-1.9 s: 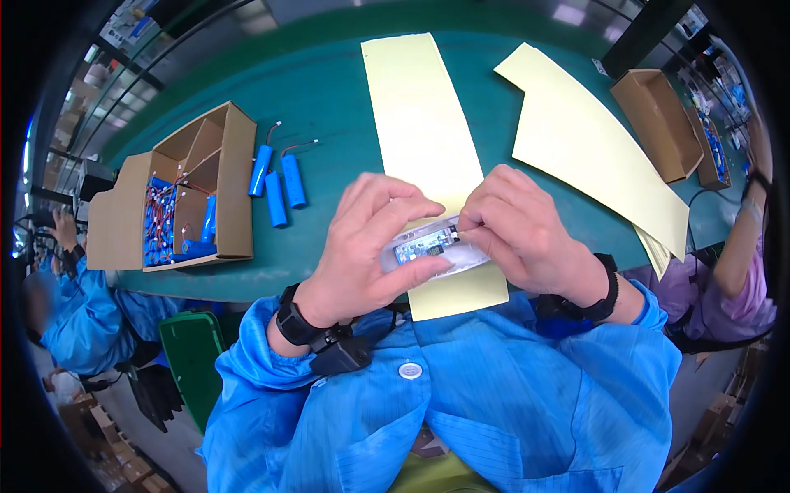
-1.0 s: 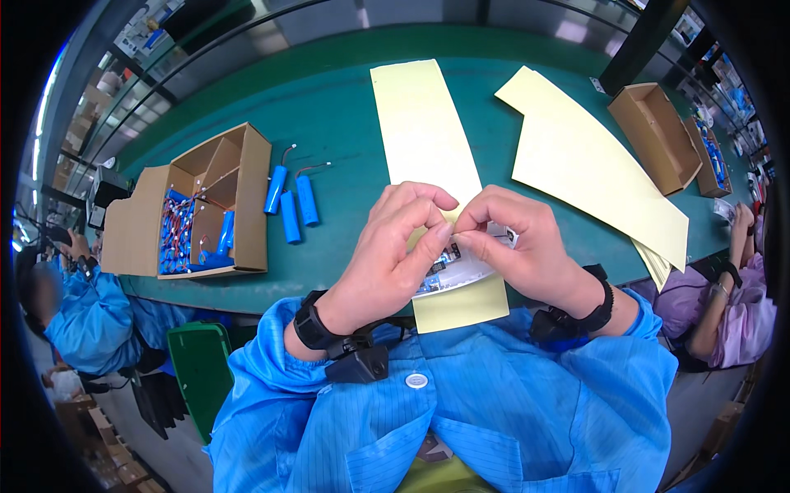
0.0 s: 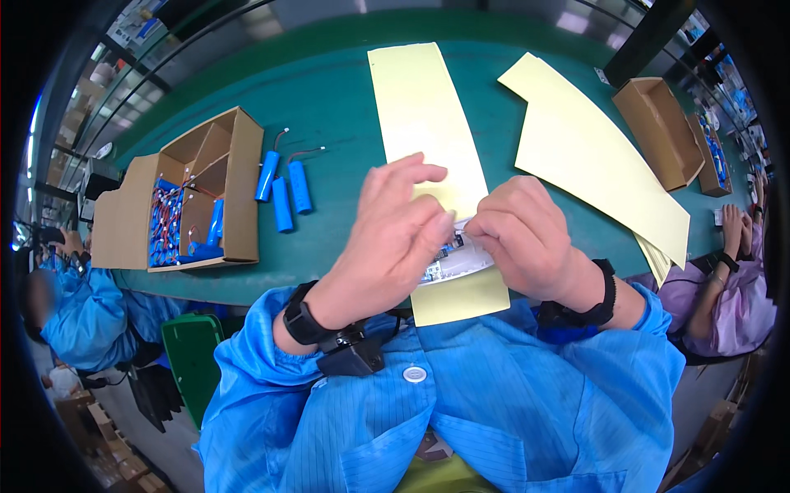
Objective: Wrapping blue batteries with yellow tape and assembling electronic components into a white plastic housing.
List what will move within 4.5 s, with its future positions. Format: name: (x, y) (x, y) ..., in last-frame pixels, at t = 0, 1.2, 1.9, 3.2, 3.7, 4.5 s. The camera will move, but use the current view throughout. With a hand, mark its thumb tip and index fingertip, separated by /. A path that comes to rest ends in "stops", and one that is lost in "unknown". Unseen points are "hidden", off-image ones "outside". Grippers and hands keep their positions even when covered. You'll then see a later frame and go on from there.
white plastic housing with circuit board: (454, 256) (453, 255) (453, 258) (370, 252) outside outside
blue battery with wire lead: (300, 186) (300, 186) (300, 186) (300, 186) (303, 173) (352, 140)
left hand: (449, 229)/(438, 228) (446, 298)/(437, 228) (440, 286)/(440, 239) (445, 268)/(430, 201) (319, 181)/(297, 183) (349, 130)/(373, 128)
right hand: (476, 237)/(479, 227) (474, 237)/(479, 235) (479, 239)/(484, 237) (485, 264)/(455, 167) (445, 18)/outside (436, 142)/(433, 116)

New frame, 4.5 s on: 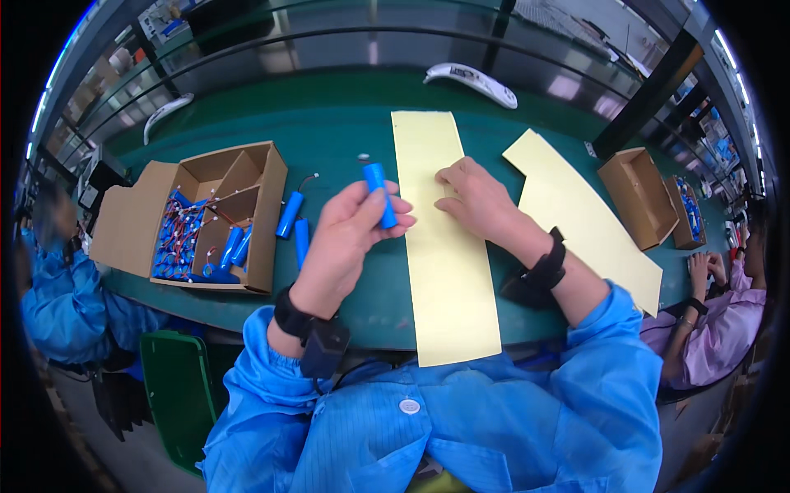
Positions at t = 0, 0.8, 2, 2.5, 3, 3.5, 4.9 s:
blue battery with wire lead: (380, 196) (404, 171) (439, 183) (427, 192) (423, 189) (435, 198) (527, 152)
small piece of yellow tape: hidden (454, 176) (449, 186) (443, 195) (455, 200) (447, 200) hidden
left hand: (379, 187)/(395, 187) (409, 164)/(412, 176) (449, 189)/(451, 185) (419, 174)/(437, 185) (414, 170)/(434, 182) (426, 177)/(445, 195) (465, 256)/(467, 249)
right hand: (443, 205)/(441, 181) (464, 160)/(469, 161) (451, 177)/(465, 175) (450, 192)/(461, 182) (463, 189)/(472, 179) (454, 184)/(461, 182) (510, 158)/(500, 141)

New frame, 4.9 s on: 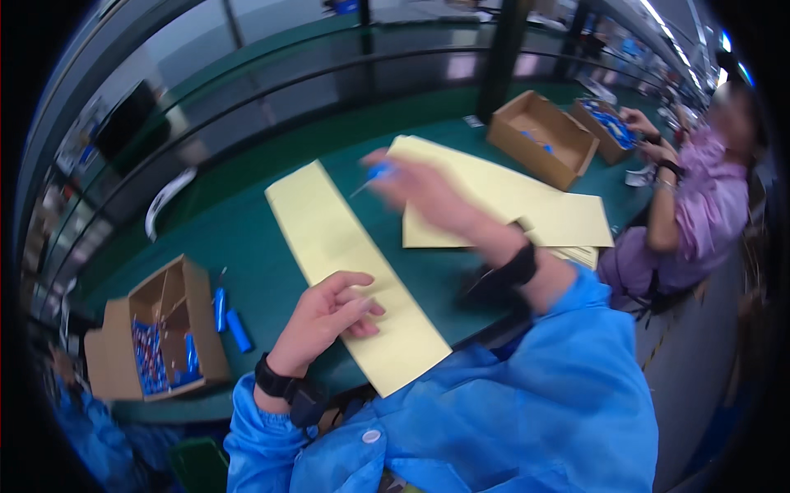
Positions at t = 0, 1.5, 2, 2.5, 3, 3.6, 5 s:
blue battery with wire lead: (381, 171) (540, 141) stops
white plastic housing with circuit board: (167, 197) (224, 131) (340, 297) (352, 316) (352, 313) (347, 317) (354, 315)
left hand: (364, 292)/(372, 282) (220, 146)/(202, 139) (332, 345)/(304, 286) (341, 309)/(334, 283) (340, 270)/(350, 283) (333, 269)/(346, 299) (371, 328)/(340, 294)
right hand: (379, 180)/(368, 167) (368, 237)/(357, 213) (376, 229)/(368, 203) (368, 269)/(356, 267) (364, 271)/(348, 261) (354, 279)/(353, 273) (374, 299)/(364, 292)

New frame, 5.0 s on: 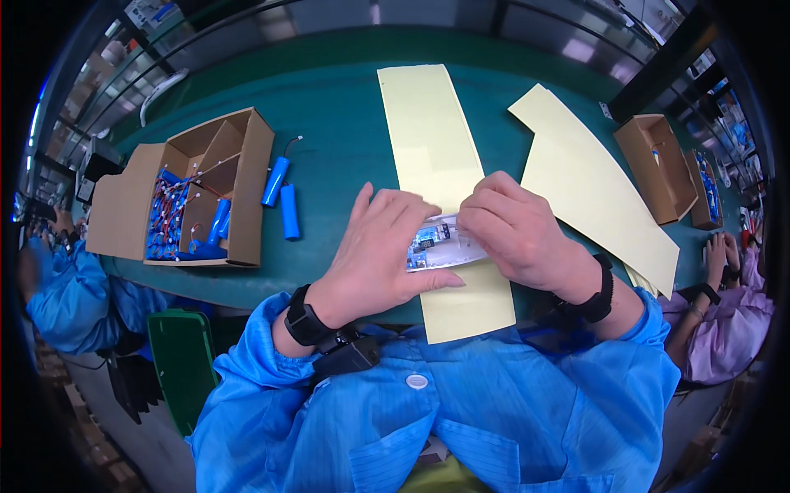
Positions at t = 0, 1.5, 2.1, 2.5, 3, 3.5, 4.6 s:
white plastic housing with circuit board: (447, 243) (447, 262) (444, 82) (397, 8) (390, 19) stops
white plastic housing with circuit board: (160, 94) (160, 94) (160, 94) (160, 94) (160, 94) (230, 47) (389, 64)
left hand: (451, 264)/(432, 212) (453, 283)/(443, 237) (425, 126)/(403, 83) (384, 36)/(363, 16) outside (221, 67)/(198, 69) (370, 107)/(342, 37)
right hand: (469, 234)/(466, 222) (467, 260)/(463, 245) (545, 160)/(542, 145) (537, 147)/(536, 137) (530, 150)/(526, 143) (544, 162)/(537, 154) (555, 165)/(562, 103)

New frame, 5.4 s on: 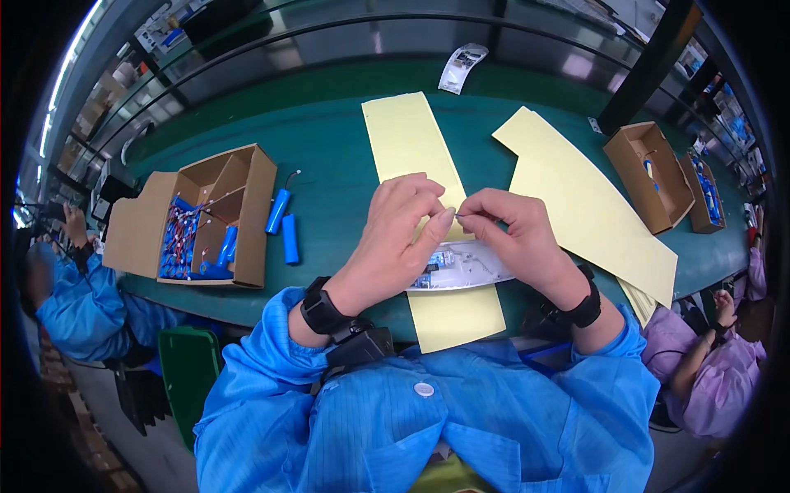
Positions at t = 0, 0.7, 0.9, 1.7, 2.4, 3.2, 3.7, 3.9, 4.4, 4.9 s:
white plastic housing with circuit board: (454, 265) (450, 266) (454, 268) (441, 266) (441, 276) (449, 275) (445, 112) (419, 53) (402, 53) (518, 80)
left hand: (444, 224)/(437, 216) (445, 214)/(446, 238) (450, 215)/(450, 234) (435, 268)/(434, 237) (445, 296)/(441, 248) (448, 293)/(443, 247) (423, 153)/(405, 89) (409, 72)/(397, 42) (385, 55)/(376, 35) (402, 287)/(401, 260)
right hand: (467, 219)/(466, 216) (463, 221)/(464, 216) (462, 220)/(466, 216) (462, 252)/(465, 252) (460, 251)/(466, 253) (463, 266)/(449, 246) (535, 171)/(530, 149) (533, 179)/(529, 159) (524, 186)/(517, 167) (521, 180)/(509, 172)

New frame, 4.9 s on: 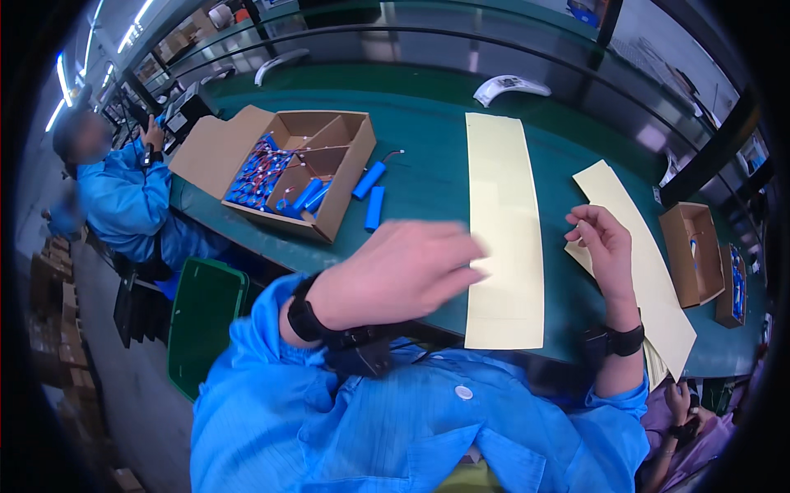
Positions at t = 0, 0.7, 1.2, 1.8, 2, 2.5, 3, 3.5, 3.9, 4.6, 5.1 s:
left hand: (472, 279)/(477, 256) (408, 228)/(394, 213) (407, 224)/(396, 207) (404, 225)/(395, 213) (387, 229)/(384, 209) (382, 230)/(375, 208) (408, 230)/(405, 205) (407, 220)/(398, 201) (407, 208)/(401, 193) stops
right hand: (582, 222)/(574, 212) (582, 204)/(578, 205) (584, 199)/(579, 202) (590, 202)/(588, 206) (564, 209)/(559, 208) (562, 205)/(551, 207) (586, 217)/(580, 214) (586, 192)/(581, 193) (589, 178)/(584, 182) (620, 161)/(598, 169) (623, 164)/(600, 173)

